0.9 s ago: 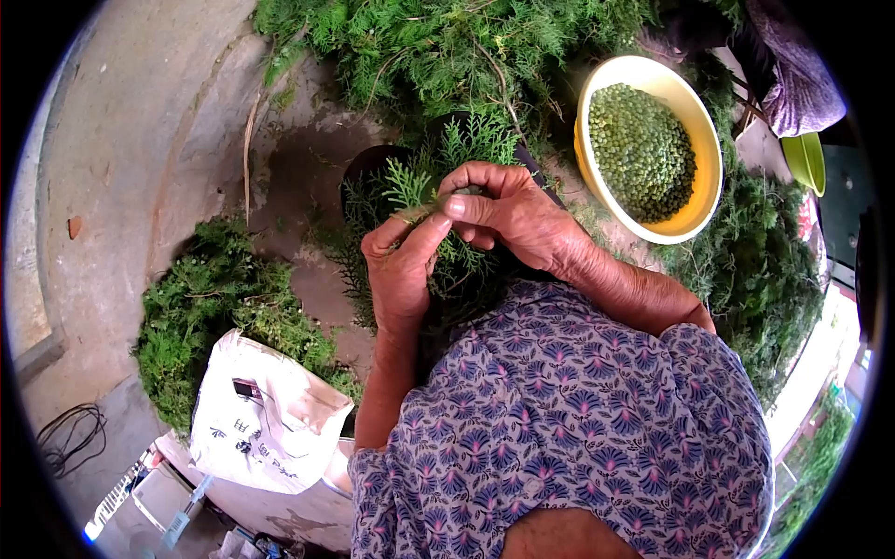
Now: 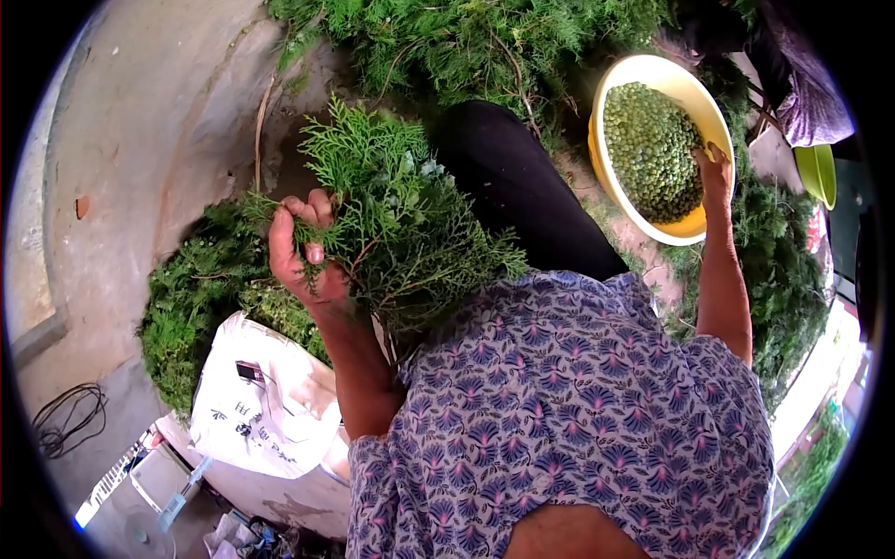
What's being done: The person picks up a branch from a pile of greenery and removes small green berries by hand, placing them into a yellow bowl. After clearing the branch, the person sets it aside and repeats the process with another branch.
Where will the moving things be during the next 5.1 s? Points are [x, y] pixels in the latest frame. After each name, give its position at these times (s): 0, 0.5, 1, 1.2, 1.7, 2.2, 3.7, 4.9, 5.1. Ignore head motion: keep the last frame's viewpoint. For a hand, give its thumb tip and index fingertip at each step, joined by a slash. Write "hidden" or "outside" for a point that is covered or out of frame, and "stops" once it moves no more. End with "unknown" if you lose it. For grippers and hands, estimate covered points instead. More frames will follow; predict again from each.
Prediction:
green cypress branch: [394, 212] [389, 210] [381, 213] [384, 205] [392, 201] [389, 220] [398, 208] [403, 203] [409, 200]
small cluster of green berries: hidden hidden hidden hidden hidden [344, 202] [394, 215] [435, 222] [442, 224]
left hand: [283, 212]/[296, 205] [304, 217]/[299, 196] [293, 233]/[277, 214] [406, 248]/[407, 232] [396, 244]/[375, 225] [352, 234]/[360, 224] [399, 234]/[405, 226] [438, 239]/[440, 237] [430, 236]/[436, 235]
right hand: [698, 149]/[710, 139] [456, 310]/[421, 267] [462, 329]/[427, 313] [466, 328]/[437, 317] [452, 339]/[434, 309] [441, 203]/[430, 186] [436, 177]/[421, 184] [423, 210]/[423, 220] [432, 193]/[427, 214]

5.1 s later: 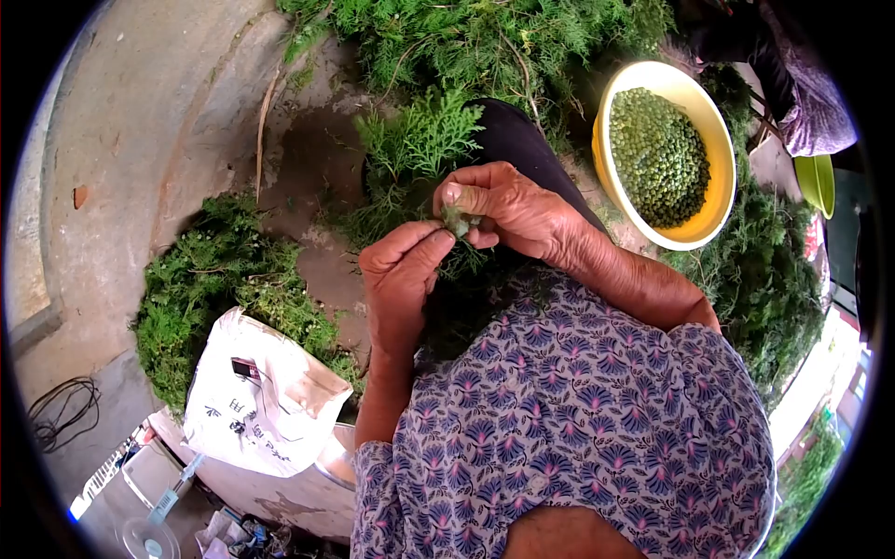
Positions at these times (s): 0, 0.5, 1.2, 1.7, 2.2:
left hand: [444, 233]/[449, 232] [436, 235]/[439, 232] [376, 231]/[369, 213] [375, 220]/[373, 204] [380, 233]/[360, 199]
right hand: [448, 189]/[441, 211] [458, 203]/[448, 212] [702, 149]/[706, 138] [467, 237]/[450, 203] [432, 289]/[399, 258]

